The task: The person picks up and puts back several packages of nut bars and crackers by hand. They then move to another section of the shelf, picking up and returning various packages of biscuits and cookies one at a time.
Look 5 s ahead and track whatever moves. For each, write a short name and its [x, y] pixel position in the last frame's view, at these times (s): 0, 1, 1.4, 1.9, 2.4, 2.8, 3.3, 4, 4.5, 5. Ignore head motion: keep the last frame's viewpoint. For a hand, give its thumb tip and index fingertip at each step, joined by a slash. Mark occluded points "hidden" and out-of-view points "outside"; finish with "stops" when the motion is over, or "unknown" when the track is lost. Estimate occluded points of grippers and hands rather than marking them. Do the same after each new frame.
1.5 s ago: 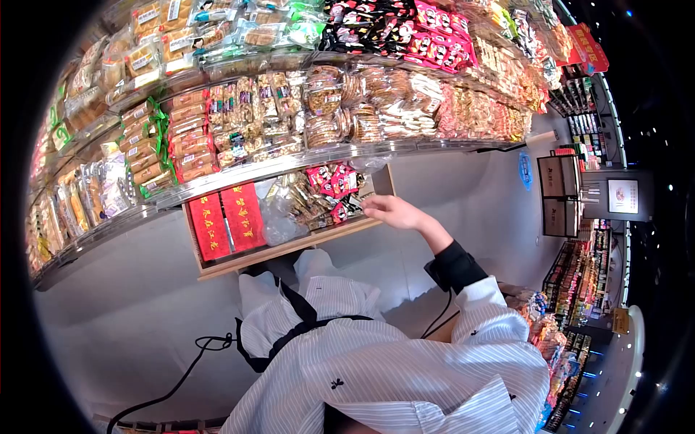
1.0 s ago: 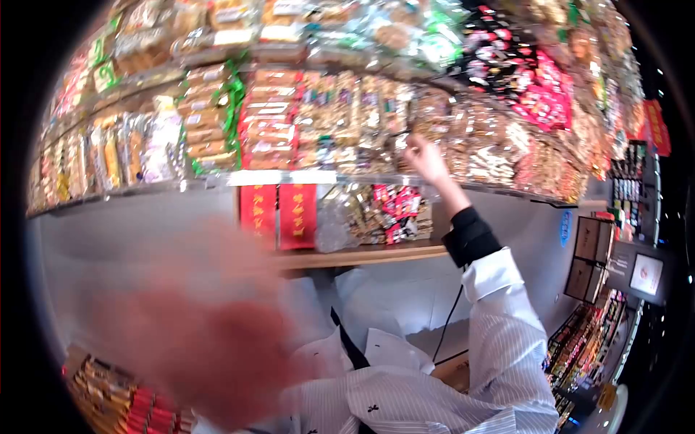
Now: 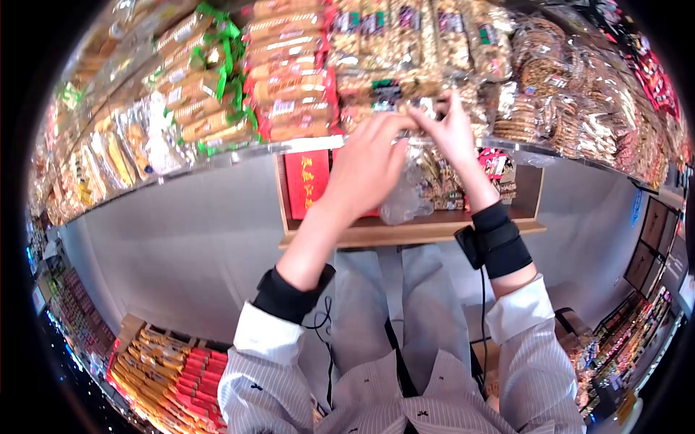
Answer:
clear nut bar pack with purple label: [428, 109] [451, 122] [448, 127] [435, 124] [441, 126] [444, 123] [454, 122] stops
brown nut bar pack with teal label: [384, 89] [402, 76] [405, 74] [401, 74] [402, 71] [412, 68] [449, 68] [413, 62] [456, 81] [454, 77]
mixed nut bar pack with teal label: [378, 111] [406, 110] [402, 109] [402, 108] [404, 107] [409, 104] [409, 104] [403, 104] [429, 110] [435, 106]
left hand: [406, 142]/[412, 127] [385, 126]/[398, 95] [381, 124]/[394, 91] [384, 123]/[398, 92] [399, 125]/[402, 88] [405, 90]/[406, 59] [417, 86]/[430, 62] [360, 92]/[350, 56] [418, 99]/[427, 71] [412, 116]/[429, 86]
right hand: [411, 110]/[439, 97] [479, 138]/[475, 115] [482, 137]/[476, 114] [468, 132]/[449, 112] [463, 133]/[474, 106] [461, 130]/[471, 107] [460, 137]/[480, 114] [439, 118]/[440, 85] [442, 131]/[467, 94] [487, 143]/[502, 125]

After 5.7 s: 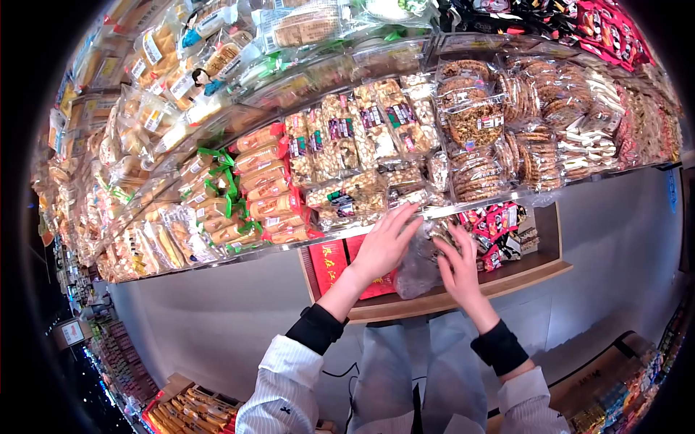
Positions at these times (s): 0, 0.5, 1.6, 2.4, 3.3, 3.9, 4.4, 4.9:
nut bar pack with green and purple label: [402, 117] [392, 110] [380, 121] stops
nut bar pack with green and purple label: [316, 143] [316, 143] [315, 130] [315, 134] [316, 133] [322, 118] [308, 135] [324, 127]
left hand: [407, 233]/[421, 212] [413, 154]/[422, 126] [340, 148]/[324, 152] [347, 151]/[324, 160] [336, 158]/[310, 149] [353, 150]/[338, 118] [336, 139]/[321, 109] [330, 141]/[309, 122]
right hand: [441, 255]/[437, 239] [434, 308]/[430, 297] [452, 304]/[447, 299] [451, 300]/[446, 294] [455, 310]/[450, 305] [461, 308]/[455, 303] [470, 304]/[465, 299] [481, 302]/[475, 298]

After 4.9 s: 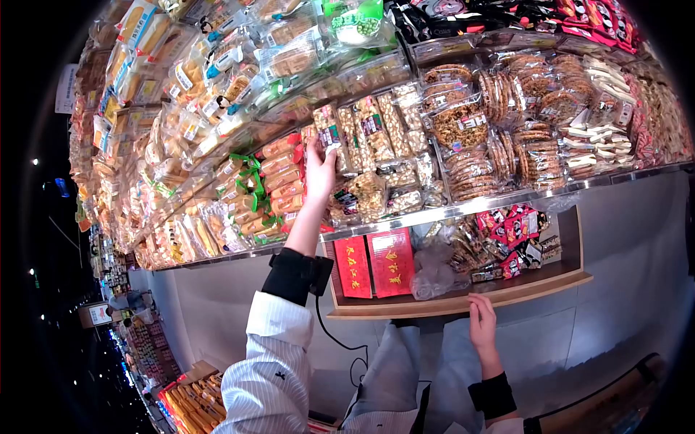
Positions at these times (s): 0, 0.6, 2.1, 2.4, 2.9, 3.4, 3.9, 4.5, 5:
nut bar pack with green and purple label: [329, 137] [333, 137] [351, 128] [351, 128] hidden hidden hidden hidden hidden
nut bar pack with dark label: hidden hidden hidden hidden hidden [479, 239] [396, 245] [305, 153] [293, 152]
left hand: [332, 148]/[316, 133] [350, 149]/[322, 129] [375, 211]/[377, 196] [446, 258]/[452, 247] [473, 256]/[477, 242] [482, 245]/[478, 237] [389, 273]/[396, 270] [321, 164]/[315, 145] [313, 175]/[303, 162]
right hand: [474, 302]/[469, 297] [463, 300]/[460, 296] [476, 291]/[475, 287] [499, 284]/[500, 279] [510, 292]/[512, 287] [511, 291]/[513, 288] [496, 309]/[500, 293] [488, 414]/[504, 403] [507, 419]/[523, 409]

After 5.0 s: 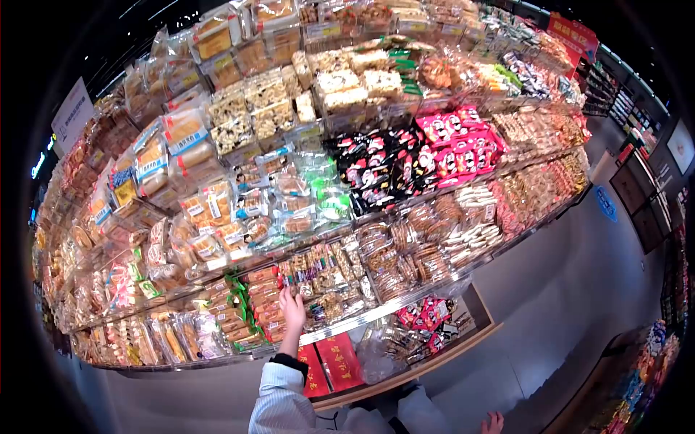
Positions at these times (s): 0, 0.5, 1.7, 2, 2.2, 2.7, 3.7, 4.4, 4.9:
left hand: [298, 293]/[288, 285] [326, 397]/[324, 394] [368, 418]/[365, 416] unknown
right hand: [482, 422]/[490, 412] [502, 370]/[506, 362] [503, 384]/[503, 378] unknown

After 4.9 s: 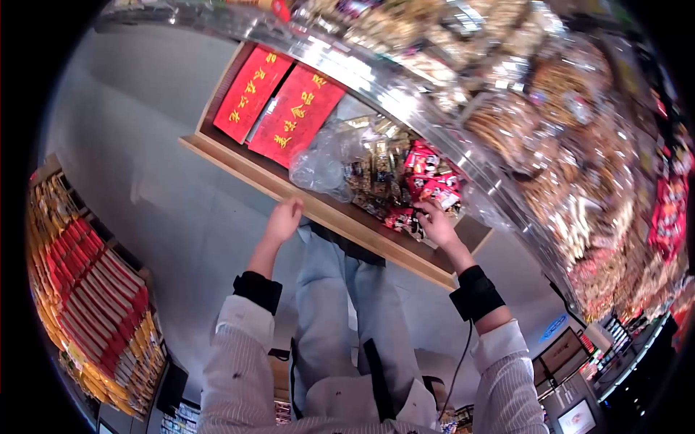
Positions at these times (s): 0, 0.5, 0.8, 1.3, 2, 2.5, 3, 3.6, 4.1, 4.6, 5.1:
yellow snack pack with green label: hidden hidden hidden [356, 119] [368, 130] [348, 253] [456, 423] outside [513, 433] [517, 421] [521, 421]
yellow snack pack with green label: hidden hidden hidden [360, 116] [375, 129] [369, 251] [482, 421] [533, 421] [536, 426] [538, 427] [552, 427]
left hand: [300, 205]/[298, 202] [291, 173]/[291, 164] [283, 172]/[282, 160] [283, 172]/[279, 158] [283, 172]/[285, 161] [330, 260]/[322, 226] [433, 422]/[459, 399] outside/[526, 427] outside outside/[524, 426] outside/[528, 427]
right hand: [418, 211]/[416, 201] [374, 136]/[381, 122] [383, 129]/[388, 121] [359, 134]/[369, 119] [369, 143]/[383, 133] [363, 273]/[371, 250] outside/[483, 412] [520, 433]/[524, 417] outside/[531, 422] outside/[539, 423] outside/[552, 425]

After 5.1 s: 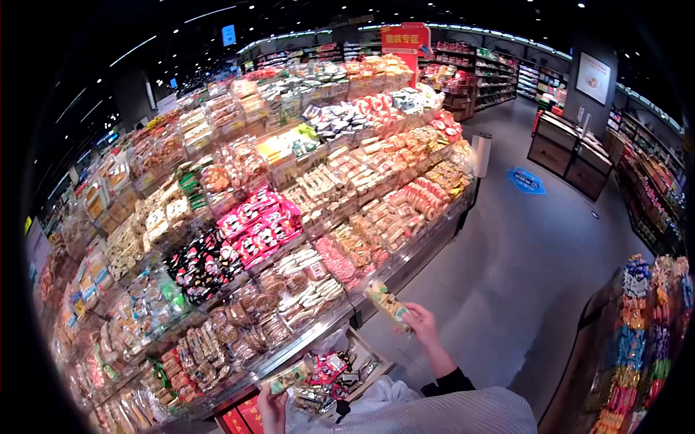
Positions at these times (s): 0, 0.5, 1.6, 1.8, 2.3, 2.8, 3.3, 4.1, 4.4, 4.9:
yellow snack pack with green label: [288, 379] [274, 386] [313, 387] [311, 388] [299, 386] [306, 402] [311, 403] [307, 397] [285, 397] [256, 391]
yellow snack pack with green label: [390, 306] [367, 304] [336, 363] [339, 354] [311, 353] [288, 385] [299, 390] [308, 359] [314, 328] [307, 301]
left hand: [262, 384]/[270, 379] [253, 395]/[262, 390] [290, 391]/[297, 389] [288, 393]/[296, 391] [279, 393]/[285, 389] [286, 411]/[284, 403] [288, 408]/[281, 394] [280, 398]/[286, 395] [258, 401]/[265, 396] [231, 398]/[237, 393]
right hand: [402, 313]/[399, 301] [389, 303]/[380, 298] [356, 364]/[342, 347] [362, 352]/[342, 340] [332, 343]/[325, 338] [300, 371]/[295, 368] [313, 384]/[304, 378] [328, 359]/[320, 350] [332, 331]/[323, 324] [320, 301]/[311, 295]

